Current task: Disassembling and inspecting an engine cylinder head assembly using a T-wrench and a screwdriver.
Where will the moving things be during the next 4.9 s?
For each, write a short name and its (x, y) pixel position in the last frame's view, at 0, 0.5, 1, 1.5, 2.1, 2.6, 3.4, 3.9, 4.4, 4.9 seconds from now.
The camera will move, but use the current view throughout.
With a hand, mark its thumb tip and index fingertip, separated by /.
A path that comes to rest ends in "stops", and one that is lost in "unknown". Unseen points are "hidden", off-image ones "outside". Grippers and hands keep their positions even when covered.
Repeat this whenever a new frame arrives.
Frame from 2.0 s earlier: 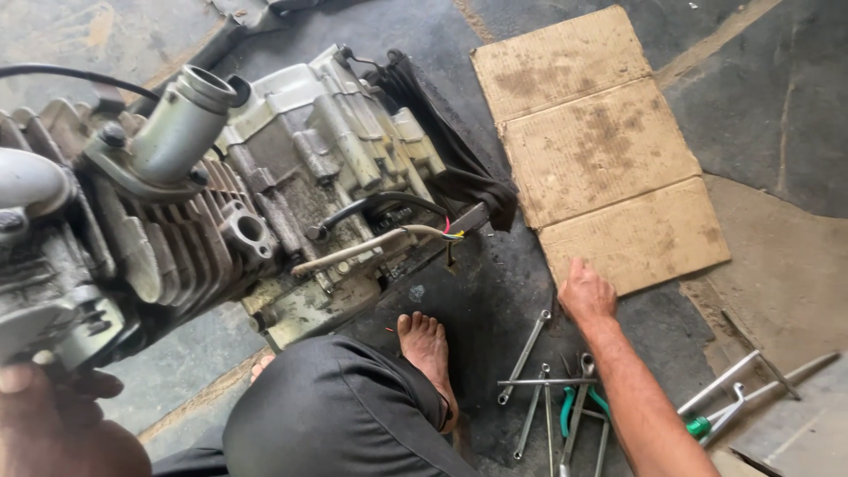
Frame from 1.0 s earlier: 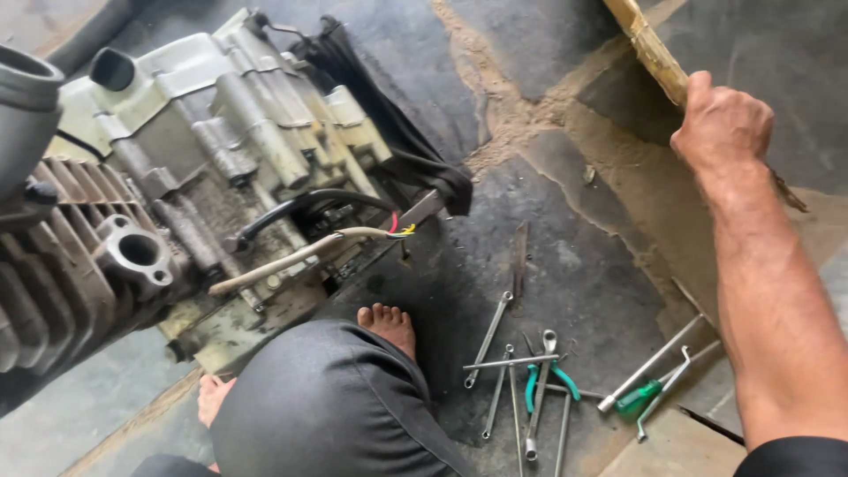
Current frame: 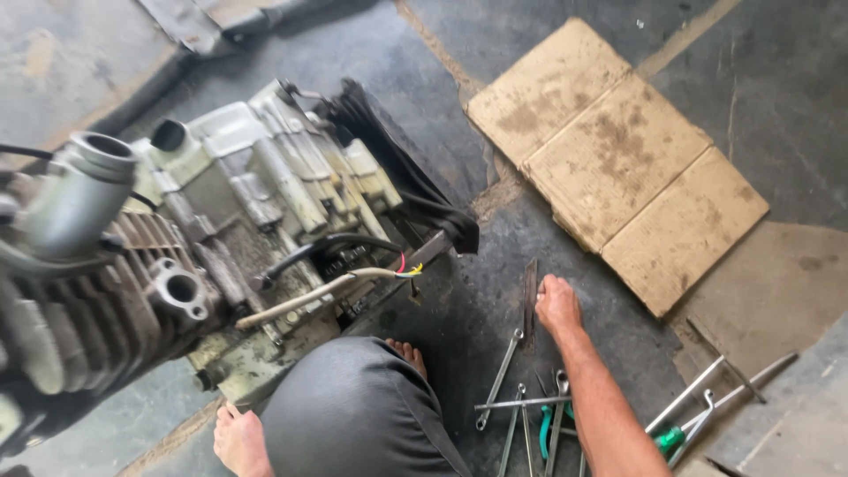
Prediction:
left hand: (251, 408)/(237, 407) (23, 403)/(63, 417) outside/(7, 435) (60, 380)/(64, 398) outside outside outside outside outside outside
right hand: (540, 292)/(542, 290) (567, 232)/(566, 229) unknown

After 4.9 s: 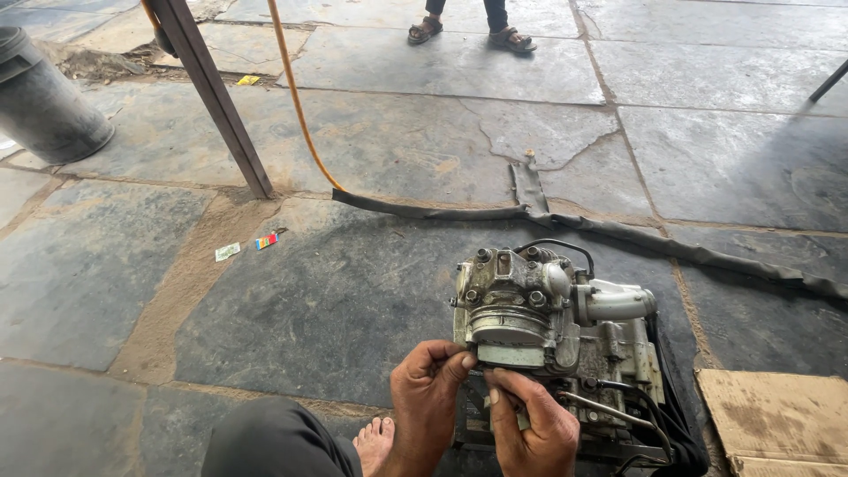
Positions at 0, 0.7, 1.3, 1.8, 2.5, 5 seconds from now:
left hand: (469, 355)/(466, 352) (483, 359)/(460, 350) (472, 358)/(468, 368) (483, 358)/(467, 361) (472, 352)/(461, 363) (468, 357)/(447, 331)
right hand: (494, 390)/(498, 374) (497, 392)/(502, 379) (501, 392)/(504, 376) (493, 397)/(495, 382) (490, 398)/(496, 380) outside

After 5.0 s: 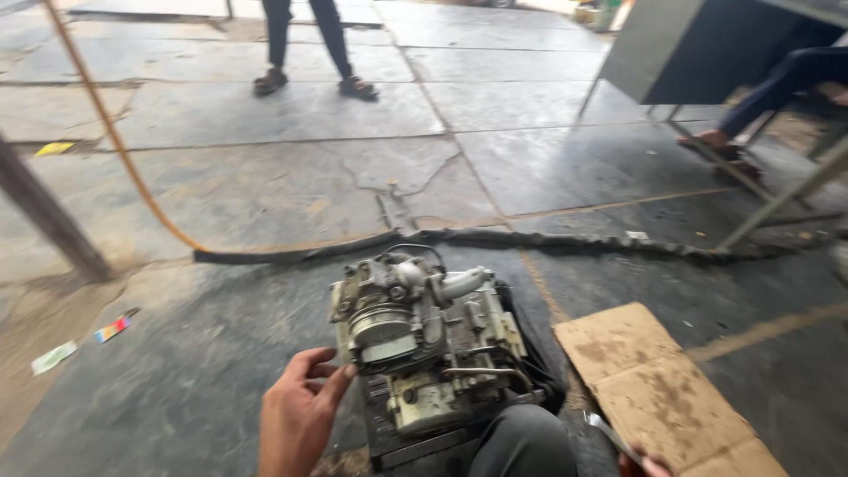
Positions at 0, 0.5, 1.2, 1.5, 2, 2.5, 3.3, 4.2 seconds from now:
silver offset ring wrench: (620, 447) (485, 282) (404, 337) (384, 353) (362, 348) (446, 364) (401, 398) (446, 372)
left hand: (352, 368)/(330, 353) (368, 372)/(353, 352) (370, 377)/(364, 356) (363, 367)/(358, 356) (361, 366)/(356, 354) (362, 364)/(356, 353) (364, 367)/(360, 357) (375, 374)/(359, 361)
right hand: (640, 469)/(641, 459) (470, 301)/(464, 273) (395, 343)/(386, 339) (366, 363)/(356, 359) (351, 358)/(339, 349) (461, 356)/(457, 351) (416, 405)/(420, 400) (465, 357)/(454, 344)

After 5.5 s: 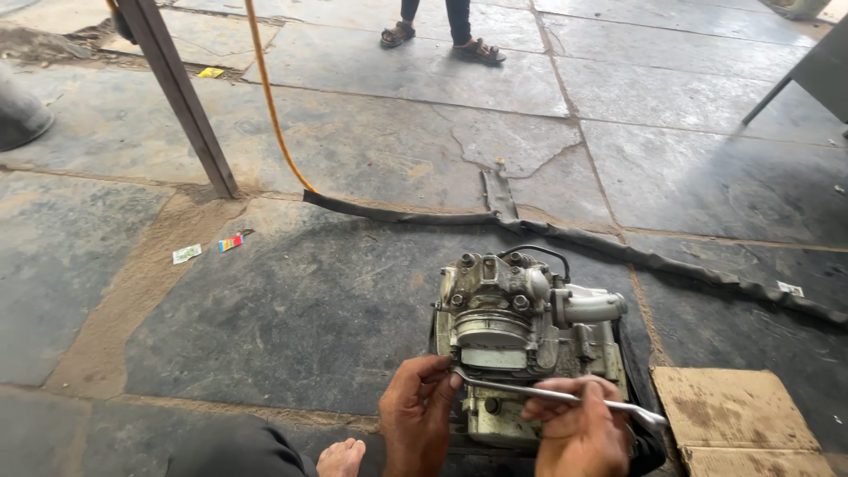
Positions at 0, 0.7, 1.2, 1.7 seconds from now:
silver offset ring wrench: (556, 395) (541, 376) (542, 390) (528, 391)
right hand: (595, 389)/(573, 382) (535, 375)/(527, 364) (538, 396)/(525, 383) (567, 386)/(539, 389)

